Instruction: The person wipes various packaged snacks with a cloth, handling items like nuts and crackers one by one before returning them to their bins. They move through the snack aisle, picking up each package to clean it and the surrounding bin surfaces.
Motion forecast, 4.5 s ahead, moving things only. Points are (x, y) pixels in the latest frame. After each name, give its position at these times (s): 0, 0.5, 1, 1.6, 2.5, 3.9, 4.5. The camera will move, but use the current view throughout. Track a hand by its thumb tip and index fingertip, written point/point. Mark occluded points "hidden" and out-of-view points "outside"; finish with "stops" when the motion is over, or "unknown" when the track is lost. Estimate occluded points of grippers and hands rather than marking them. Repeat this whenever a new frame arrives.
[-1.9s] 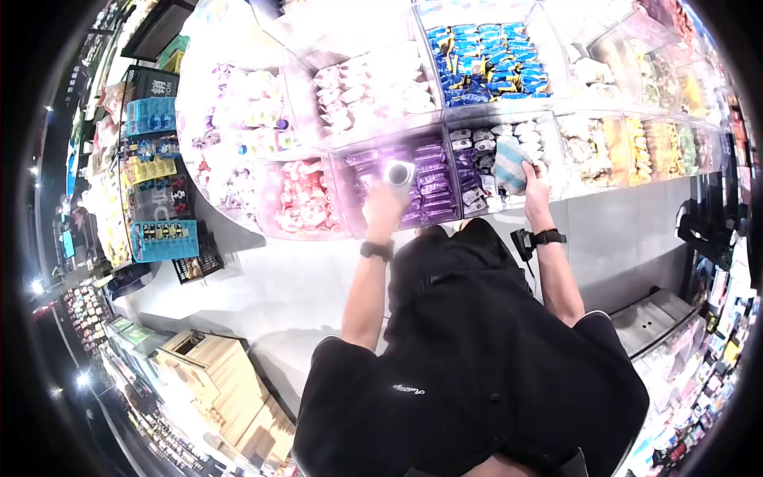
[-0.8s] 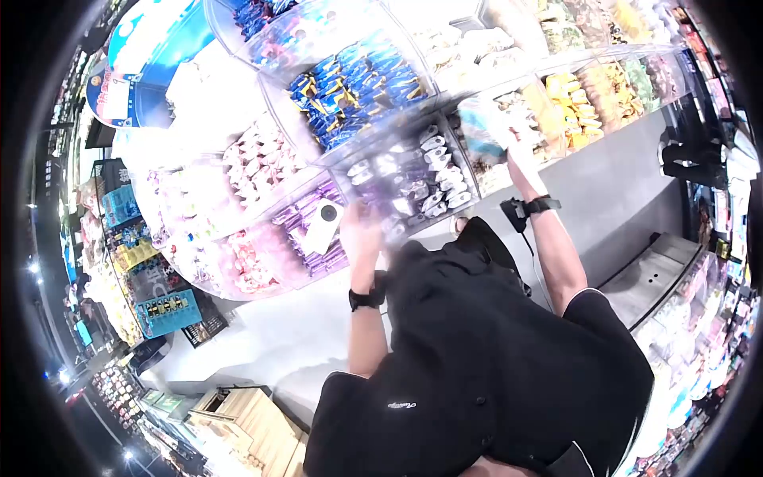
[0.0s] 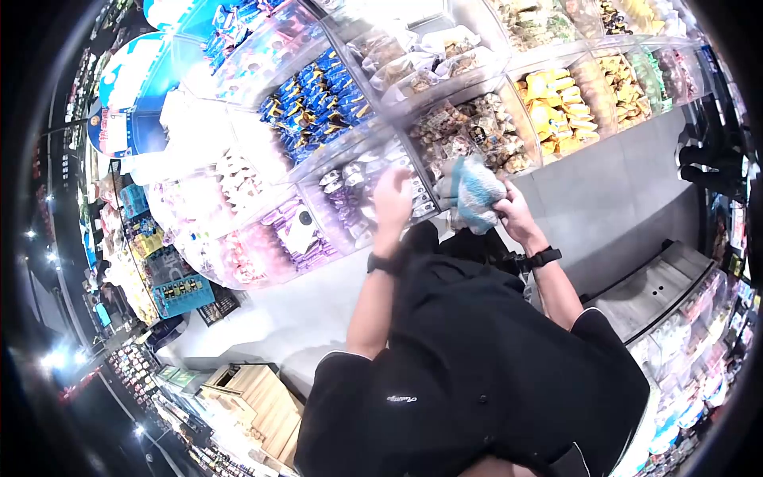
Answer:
blue and white striped cloth: (472, 192) (543, 169) (469, 167) (518, 165) (457, 220) (492, 182) (634, 150)
clear packet of nuts: hidden (452, 153) (446, 188) (469, 183) (415, 234) (472, 217) (460, 138)
left hand: (403, 180)/(406, 172) (461, 161)/(455, 136) (479, 204)/(477, 169) (464, 207)/(451, 160) (439, 253)/(426, 212) (467, 221)/(457, 175) (471, 164)/(446, 137)
right hand: (495, 205)/(488, 181) (557, 190)/(551, 163) (495, 202)/(482, 172) (523, 201)/(528, 167) (461, 253)/(468, 230) (502, 211)/(504, 178) (645, 158)/(641, 139)

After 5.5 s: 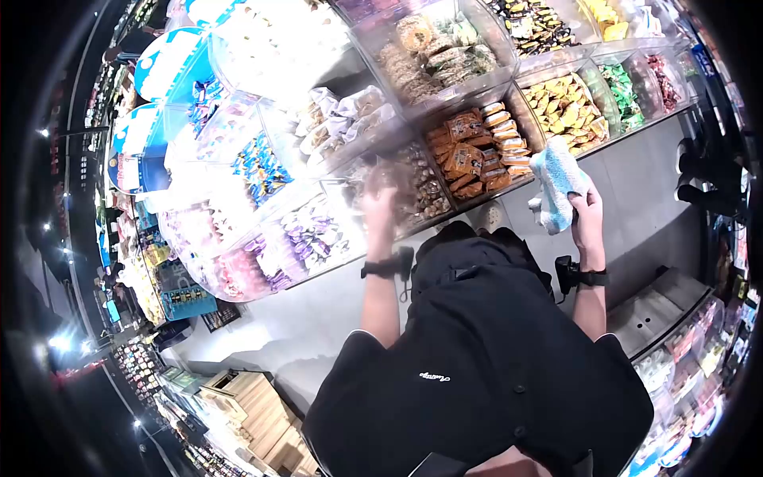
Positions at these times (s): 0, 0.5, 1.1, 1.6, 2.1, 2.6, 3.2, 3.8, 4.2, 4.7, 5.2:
blue and white striped cloth: (557, 184) (470, 182) (505, 186) (491, 181) (467, 187) (537, 191) (594, 144) (645, 142) (643, 126) (625, 118) (645, 131)
clear packet of nuts: (384, 182) (428, 185) (458, 197) (455, 198) (440, 210) (388, 185) hidden hidden hidden hidden hidden
orange snack packet: (464, 160) (464, 160) (464, 160) (464, 160) (464, 160) (464, 160) (464, 160) (468, 144) (591, 125) (593, 132) (613, 118)
left hand: (395, 187)/(383, 164) (441, 194)/(430, 163) (462, 219)/(448, 170) (459, 216)/(456, 182) (446, 214)/(451, 194) (398, 191)/(391, 180) (447, 170)/(440, 162) (490, 157)/(464, 141) (603, 130)/(568, 100) (607, 143)/(585, 116) (618, 137)/(601, 104)
right hand: (571, 195)/(570, 170) (473, 226)/(465, 197) (502, 213)/(518, 181) (495, 204)/(507, 176) (474, 214)/(486, 189) (557, 204)/(565, 189) (616, 156)/(614, 144) (663, 150)/(659, 140) (650, 148)/(659, 125) (636, 138)/(630, 113) (653, 152)/(655, 130)

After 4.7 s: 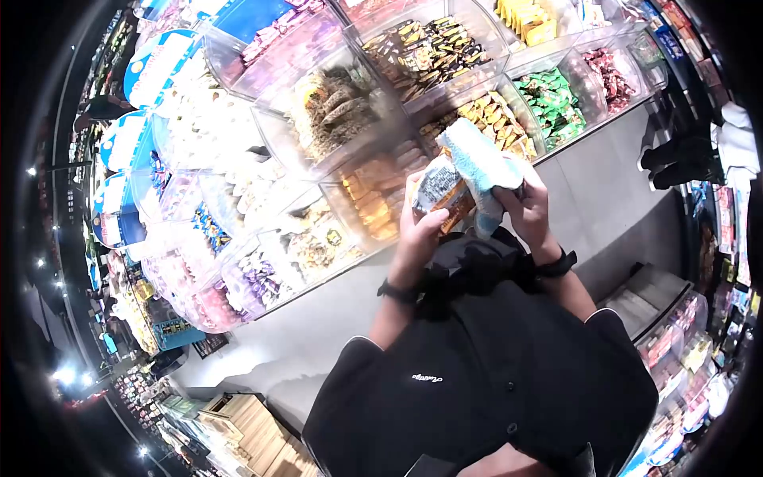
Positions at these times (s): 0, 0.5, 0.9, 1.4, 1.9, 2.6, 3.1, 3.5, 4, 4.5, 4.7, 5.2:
blue and white striped cloth: (483, 167) (519, 172) (501, 176) (468, 182) (527, 173) (569, 189) (597, 158) (623, 150) (626, 125) (604, 124) (615, 119) (622, 119)
orange snack packet: (441, 191) (456, 175) (457, 166) (422, 178) (400, 185) (397, 186) hidden hidden hidden hidden hidden hidden
small yellow cracker packet: hidden hidden hidden hidden hidden hidden hidden (489, 132) (572, 118) (588, 144) (596, 131) (600, 116)
left hand: (448, 207)/(440, 171) (458, 198)/(439, 163) (458, 190)/(463, 181) (453, 207)/(460, 194) (401, 199)/(403, 186) (415, 205)/(401, 183) (490, 138)/(485, 128) (508, 133)/(491, 131) (583, 127)/(569, 117) (601, 149)/(591, 132) (605, 146)/(596, 127) (607, 135)/(594, 105)
right hand: (496, 189)/(495, 155) (528, 198)/(539, 166) (503, 204)/(518, 181) (492, 214)/(485, 188) (540, 175)/(543, 158) (577, 208)/(574, 194) (586, 176)/(592, 159) (619, 162)/(624, 139) (643, 130)/(629, 115) (617, 128)/(613, 111) (628, 109)/(611, 99) (648, 131)/(622, 111)

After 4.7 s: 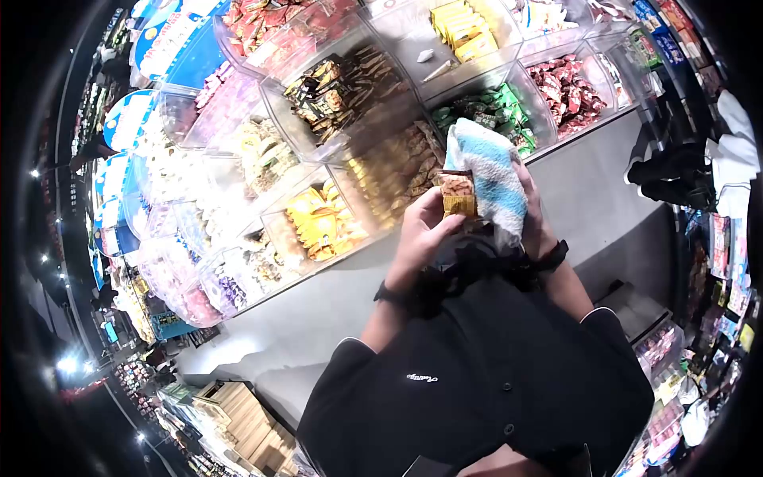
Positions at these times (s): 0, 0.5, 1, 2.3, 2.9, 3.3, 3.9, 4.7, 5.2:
blue and white striped cloth: (491, 176) (499, 177) (483, 180) (564, 213) (558, 207) (453, 177) (477, 180) (593, 208) (620, 229)
small yellow cracker packet: (458, 194) (462, 178) (436, 172) (411, 173) hidden hidden hidden hidden hidden
small yellow cracker packet: hidden hidden hidden hidden (431, 178) (435, 174) (443, 167) (426, 164) hidden
left hand: (464, 215)/(464, 187) (469, 201)/(455, 164) (422, 168)/(444, 160) (432, 172)/(421, 160) (434, 185)/(433, 161) (451, 190)/(446, 158) (457, 172)/(456, 146) (446, 168)/(431, 160) (497, 161)/(496, 155)
right hand: (514, 162)/(493, 149) (533, 194)/(510, 162) (516, 174)/(490, 158) (591, 224)/(569, 211) (585, 217)/(567, 195) (468, 215)/(476, 182) (490, 206)/(491, 186) (621, 223)/(608, 205) (645, 241)/(629, 216)

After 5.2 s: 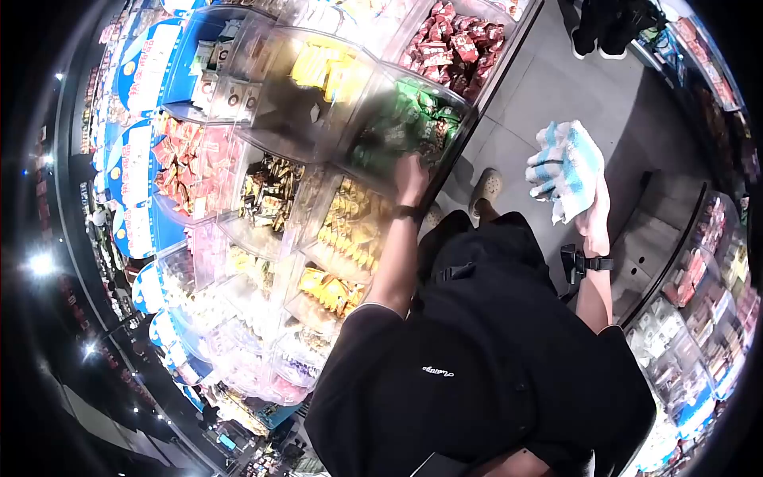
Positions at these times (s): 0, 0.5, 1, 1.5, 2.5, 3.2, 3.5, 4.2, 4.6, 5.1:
blue and white striped cloth: (565, 169) (515, 167) (444, 227) (533, 296) (584, 400) (582, 417) (600, 414) (626, 410) (647, 420) (646, 406)
green snack packet: (414, 150) (424, 171) (403, 209) (401, 166) hidden hidden hidden hidden hidden hidden
pale green and white snack packet: hidden hidden hidden hidden hidden hidden (660, 344) (662, 358) (666, 399) (667, 409)
left hand: (424, 164)/(422, 158) (420, 186)/(417, 166) (397, 212)/(400, 202) (408, 166)/(399, 158) (602, 275)/(606, 263) (649, 352)/(650, 350) (657, 343)/(656, 341) (656, 354)/(662, 351) (665, 400)/(670, 394) (663, 408)/(677, 405)
right hand: (604, 166)/(571, 145) (537, 188)/(536, 175) (462, 257)/(469, 239) (551, 318)/(553, 306) (580, 417)/(586, 405) (572, 433)/(579, 423) (590, 430)/(596, 420) (618, 425)/(621, 416) (639, 427)/(640, 426) (641, 415)/(645, 408)

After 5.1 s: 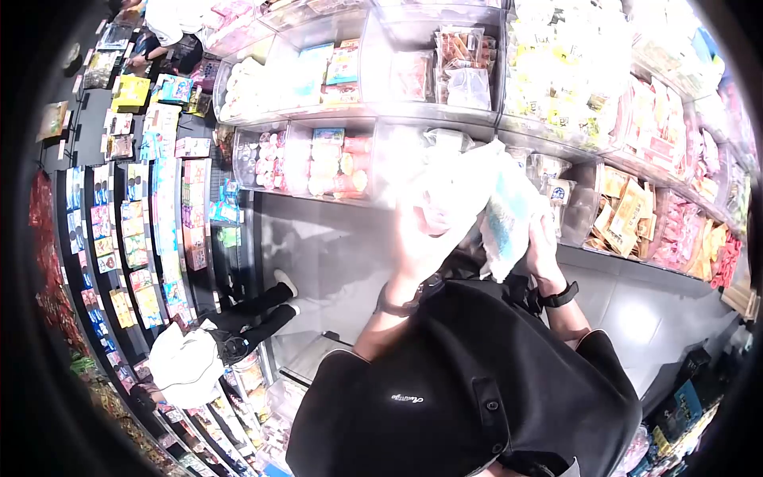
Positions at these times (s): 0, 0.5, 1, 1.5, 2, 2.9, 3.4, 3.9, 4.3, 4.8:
blue and white striped cloth: (510, 210) (496, 189) (496, 191) (474, 175) (499, 178) (466, 172) (426, 193) (380, 176) (332, 165) (307, 166)
pale green and white snack packet: (464, 185) (461, 202) (451, 178) (433, 176) (430, 178) (424, 166) (424, 166) hidden hidden hidden
red snack cup: hidden hidden hidden hidden hidden hidden (342, 160) (280, 152) (255, 152) (259, 164)
left hand: (468, 217)/(429, 170) (469, 218)/(456, 173) (440, 198)/(426, 165) (451, 204)/(423, 164) (437, 191)/(425, 160) (344, 164)/(342, 162) (354, 157)/(352, 147) (275, 152)/(283, 136) (256, 161)/(245, 144) (259, 183)/(247, 168)
right hand: (532, 214)/(521, 194) (513, 216)/(509, 189) (514, 187)/(499, 165) (490, 204)/(493, 180) (528, 179)/(521, 164) (493, 180)/(480, 167) (449, 213)/(421, 205) (394, 190)/(384, 178) (339, 180)/(355, 158) (308, 169)/(309, 156)

